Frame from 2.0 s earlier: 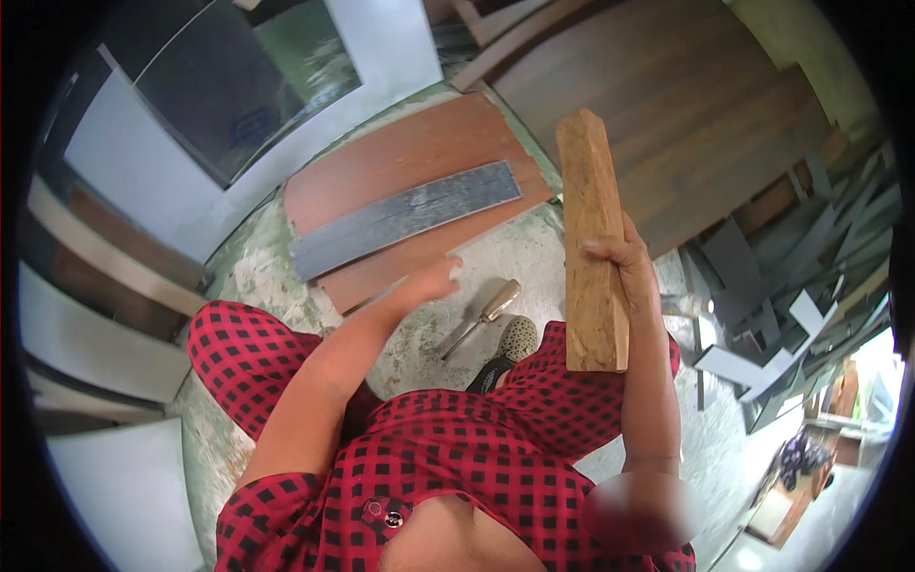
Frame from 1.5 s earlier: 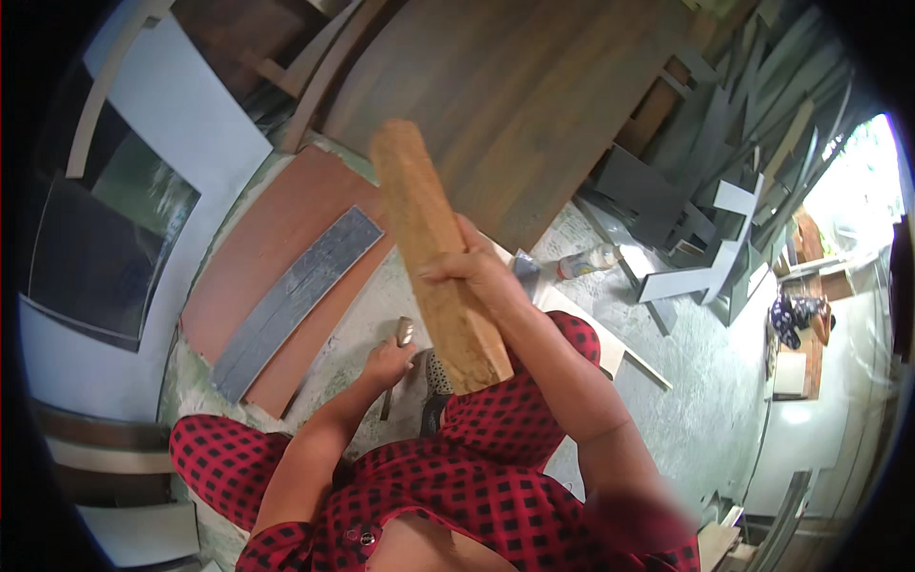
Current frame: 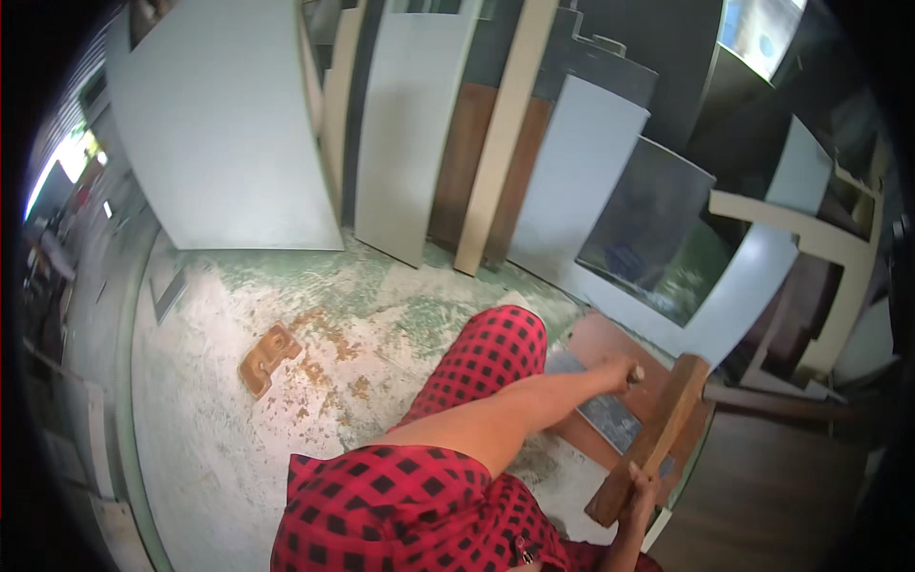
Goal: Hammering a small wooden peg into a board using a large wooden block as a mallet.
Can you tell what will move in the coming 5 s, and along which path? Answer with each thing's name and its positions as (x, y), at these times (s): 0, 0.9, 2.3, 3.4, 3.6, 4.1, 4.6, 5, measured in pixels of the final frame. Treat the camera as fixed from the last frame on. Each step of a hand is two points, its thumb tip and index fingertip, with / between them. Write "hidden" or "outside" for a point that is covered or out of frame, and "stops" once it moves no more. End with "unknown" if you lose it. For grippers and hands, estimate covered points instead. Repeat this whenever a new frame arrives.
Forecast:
long wooden block: (652, 440) (635, 428) (637, 474) stops
wooden-handled chisel: (629, 379) (624, 385) (569, 228) (517, 291) (528, 296) (519, 291) (506, 291) (533, 258)
left hand: (624, 394)/(632, 371) (624, 398)/(631, 384) (575, 249)/(575, 234) (504, 308)/(517, 288) (511, 317)/(528, 299) (505, 313)/(522, 293) (498, 314)/(513, 298) (529, 281)/(541, 262)
right hand: (637, 467)/(646, 450) (612, 461)/(627, 447) (687, 498)/(697, 491) (663, 571)/(673, 557) outside/(586, 569) (456, 423)/(445, 398) (682, 524)/(691, 507) (721, 502)/(734, 484)

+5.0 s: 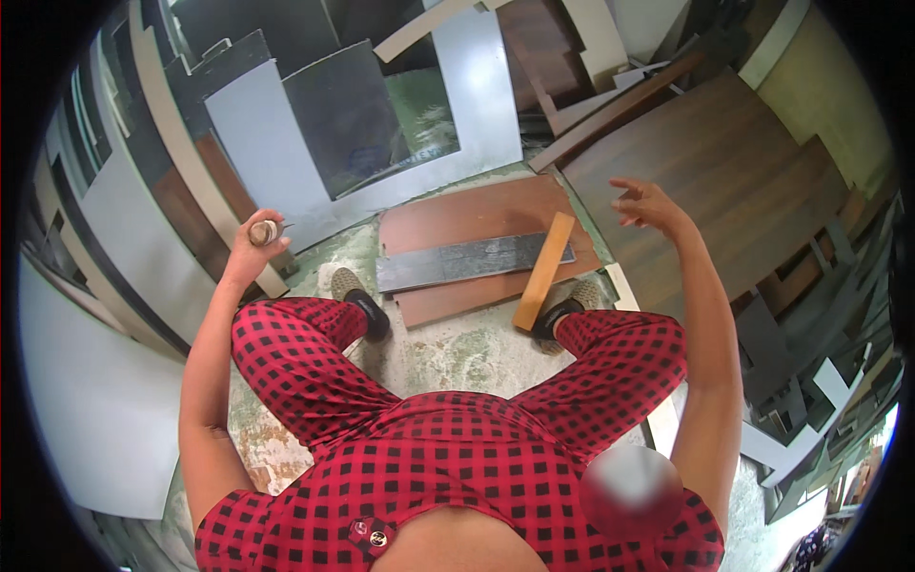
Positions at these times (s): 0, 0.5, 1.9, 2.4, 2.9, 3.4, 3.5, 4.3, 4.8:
long wooden block: (545, 272) (545, 272) (544, 275) (547, 269) (553, 183) (505, 210) (510, 201) (503, 221) (493, 236)
wooden-handled chisel: (266, 233) (309, 245) (447, 226) (455, 230) stops
left hand: (285, 248)/(279, 229) (332, 263)/(330, 241) (465, 222)/(452, 224) (471, 233)/(459, 228) (477, 242)/(467, 233) (479, 237)/(469, 230) (474, 236)/(465, 227) (476, 236)/(470, 227) (480, 235)/(475, 224)
right hand: (619, 214)/(618, 193) (639, 275)/(613, 272) (513, 309)/(540, 302) (524, 304)/(549, 293) (550, 234)/(550, 225) (523, 279)/(516, 255) (526, 277)/(514, 252) (505, 289)/(511, 271) (502, 298)/(506, 272)

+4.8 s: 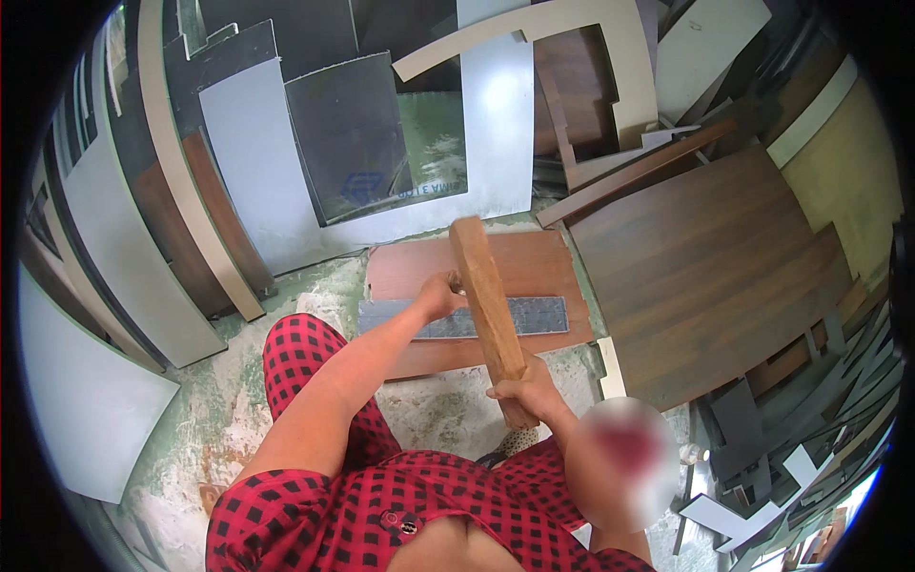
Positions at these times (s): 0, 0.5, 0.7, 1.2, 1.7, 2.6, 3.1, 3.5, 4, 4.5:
long wooden block: (492, 320) (487, 323) (504, 288) (488, 291) (495, 290) (501, 305) (486, 317) (495, 309) (520, 290) (490, 307)
right hand: (492, 391)/(499, 358) (486, 391)/(492, 363) (491, 385)/(500, 354) (483, 386)/(495, 344) (488, 384)/(499, 348) (487, 390)/(495, 364) (485, 388)/(496, 366) (486, 383)/(496, 362) (500, 369)/(512, 341) (490, 387)/(500, 355)

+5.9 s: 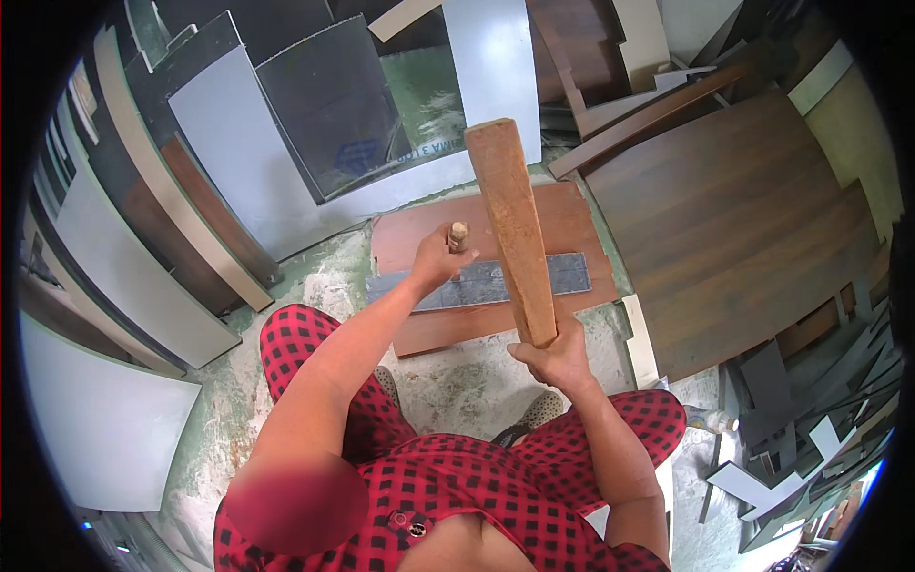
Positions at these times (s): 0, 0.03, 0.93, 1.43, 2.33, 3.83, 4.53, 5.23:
long wooden block: (519, 243) (519, 242) (503, 282) (549, 245) (508, 268) (501, 292) (507, 272) (547, 281)
right hand: (516, 349)/(530, 302) (515, 349)/(530, 302) (508, 360)/(515, 331) (523, 345)/(538, 313) (507, 358)/(517, 327) (510, 361)/(523, 332) (505, 351)/(516, 325) (534, 345)/(538, 328)

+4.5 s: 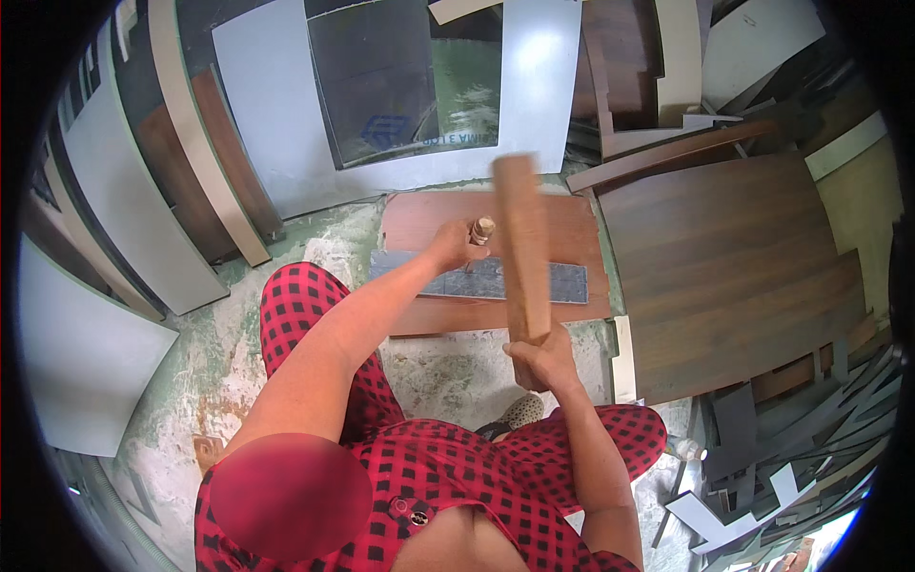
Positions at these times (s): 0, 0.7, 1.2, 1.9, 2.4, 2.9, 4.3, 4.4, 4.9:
long wooden block: (525, 269) (559, 285) (495, 361) (532, 331) (533, 333) (538, 320) (498, 235) (514, 211) (533, 271)
wooden-handled chisel: (478, 239) (474, 232) (388, 185) (380, 227) (386, 226) (423, 189) (466, 215) (472, 213) (450, 203)
left hand: (489, 252)/(487, 234) (480, 240)/(477, 224) (404, 187)/(391, 179) (396, 235)/(386, 224) (400, 235)/(392, 218) (433, 202)/(425, 180) (478, 223)/(480, 204) (478, 223)/(480, 202) (460, 213)/(452, 195)
right hand: (511, 344)/(522, 322) (537, 344)/(541, 328) (540, 393)/(543, 373) (554, 381)/(569, 361) (551, 384)/(572, 362) (546, 366)/(569, 353) (502, 308)/(519, 285) (501, 301)/(519, 275) (550, 337)/(562, 318)

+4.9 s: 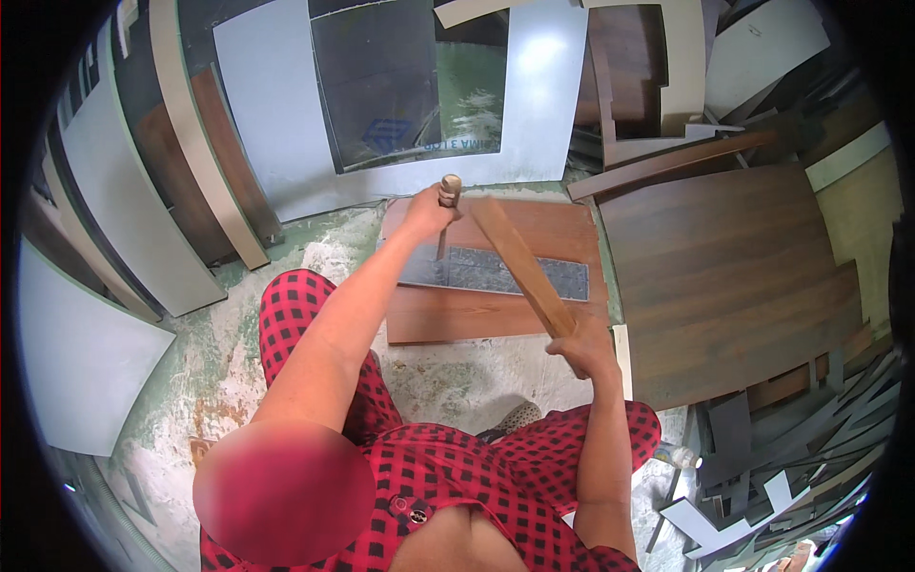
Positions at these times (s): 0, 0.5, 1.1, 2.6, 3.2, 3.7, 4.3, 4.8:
long wooden block: (530, 280) (527, 334) (525, 323) (517, 255) (509, 260) (530, 254) (519, 241) (507, 263)
wooden-handled chisel: (446, 210) (421, 233) (424, 221) (476, 220) (467, 221) (478, 223) (474, 221) (468, 221)
left hand: (456, 220)/(449, 202) (434, 236)/(428, 224) (437, 230)/(428, 206) (489, 230)/(485, 209) (481, 230)/(484, 207) (491, 235)/(485, 215) stops
right hand: (548, 346)/(559, 327) (547, 385)/(563, 364) (536, 372)/(556, 355) (514, 322)/(531, 311) (512, 331)/(528, 320) (523, 324)/(543, 315) (516, 320)/(531, 304) (517, 330)/(532, 317)

